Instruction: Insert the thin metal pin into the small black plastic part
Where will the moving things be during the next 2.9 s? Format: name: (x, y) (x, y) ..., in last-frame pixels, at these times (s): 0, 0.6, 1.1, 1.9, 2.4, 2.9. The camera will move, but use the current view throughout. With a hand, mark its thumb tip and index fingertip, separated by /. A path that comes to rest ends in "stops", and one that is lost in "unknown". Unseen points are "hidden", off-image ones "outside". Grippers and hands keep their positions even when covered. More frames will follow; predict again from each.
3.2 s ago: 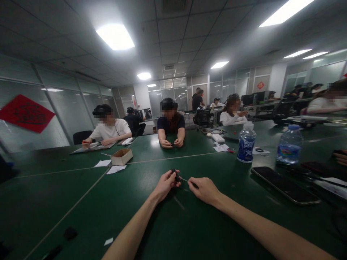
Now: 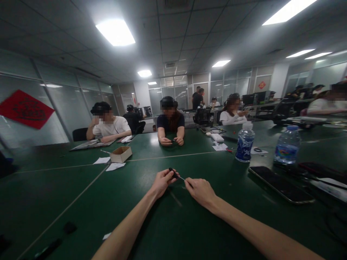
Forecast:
thin metal pin tool with black handle: (185, 181) (184, 180) (185, 181) (234, 167) (230, 162) (235, 159)
small black plastic part: (173, 173) (173, 173) (173, 174) (172, 183) hidden hidden
left hand: (174, 170)/(175, 171) (173, 170)/(175, 170) (176, 171)/(177, 172) (173, 178)/(175, 175) (177, 184)/(180, 185) (225, 178)/(220, 171)
right hand: (186, 181)/(186, 186) (186, 181)/(184, 185) (186, 183)/(186, 187) (234, 168)/(230, 171) (230, 163)/(226, 168) (236, 159)/(229, 163)

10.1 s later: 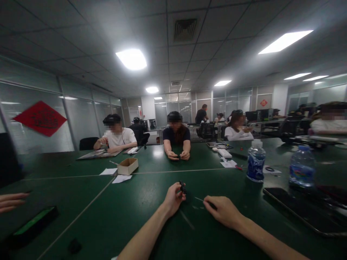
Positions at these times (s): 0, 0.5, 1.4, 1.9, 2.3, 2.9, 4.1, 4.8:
thin metal pin tool with black handle: (205, 201) (194, 195) (194, 196) (194, 196) (195, 195) (200, 187) (195, 194) (196, 193)
left hand: (182, 186)/(184, 184) (180, 186)/(181, 182) (185, 188)/(184, 181) (186, 186)/(185, 181) (186, 186)/(185, 184) (189, 188)/(188, 188) (186, 185)/(185, 185) (186, 185)/(185, 182)
right hand: (206, 200)/(205, 204) (195, 196)/(195, 201) (196, 197)/(197, 201) (196, 197)/(196, 202) (196, 195)/(196, 200) (200, 189)/(198, 194) (197, 195)/(197, 200) (197, 195)/(196, 198)

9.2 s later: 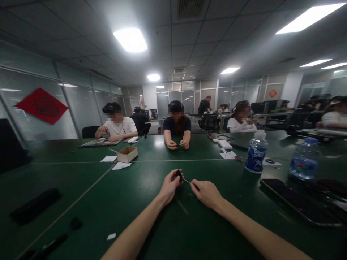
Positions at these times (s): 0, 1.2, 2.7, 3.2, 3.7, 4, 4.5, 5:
thin metal pin tool with black handle: (190, 183) (191, 184) (194, 177) (195, 172) (195, 168) (196, 165) (192, 183) (194, 184)
right hand: (192, 185)/(192, 188) (192, 184)/(192, 188) (193, 175)/(192, 181) unknown

